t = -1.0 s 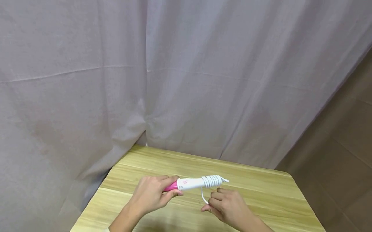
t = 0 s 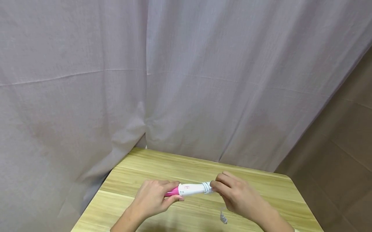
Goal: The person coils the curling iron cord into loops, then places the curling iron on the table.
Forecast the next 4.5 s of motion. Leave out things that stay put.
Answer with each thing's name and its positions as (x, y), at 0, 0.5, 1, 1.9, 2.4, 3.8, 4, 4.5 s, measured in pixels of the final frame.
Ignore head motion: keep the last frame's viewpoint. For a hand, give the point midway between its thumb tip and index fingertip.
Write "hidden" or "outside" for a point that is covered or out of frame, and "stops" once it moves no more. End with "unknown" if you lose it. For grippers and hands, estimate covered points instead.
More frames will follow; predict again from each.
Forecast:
pink and white curling iron with cord: (191, 189) (197, 193) (201, 196) (198, 185) (196, 186) (200, 201) stops
left hand: (188, 192) (192, 194) (196, 196) (194, 186) (192, 187) (196, 201) stops
right hand: (219, 187) (224, 178) (224, 167) (216, 204) (219, 209) (224, 191) (225, 182) (226, 169)

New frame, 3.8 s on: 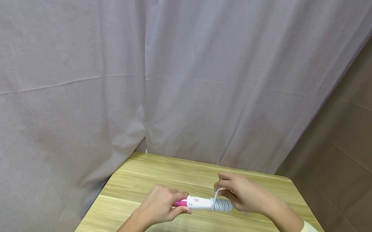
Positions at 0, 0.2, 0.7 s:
right hand: (223, 193) (223, 184) (225, 171)

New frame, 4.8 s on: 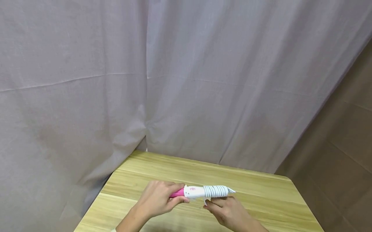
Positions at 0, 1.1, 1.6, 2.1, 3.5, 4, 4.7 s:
pink and white curling iron with cord: (196, 192) (198, 194) (200, 202) (201, 208) (201, 225) stops
left hand: (193, 193) (195, 198) (196, 203) (199, 209) (197, 216) (199, 220) (198, 221)
right hand: (211, 206) (214, 196) (211, 198) (209, 199) (212, 221) (211, 226) outside

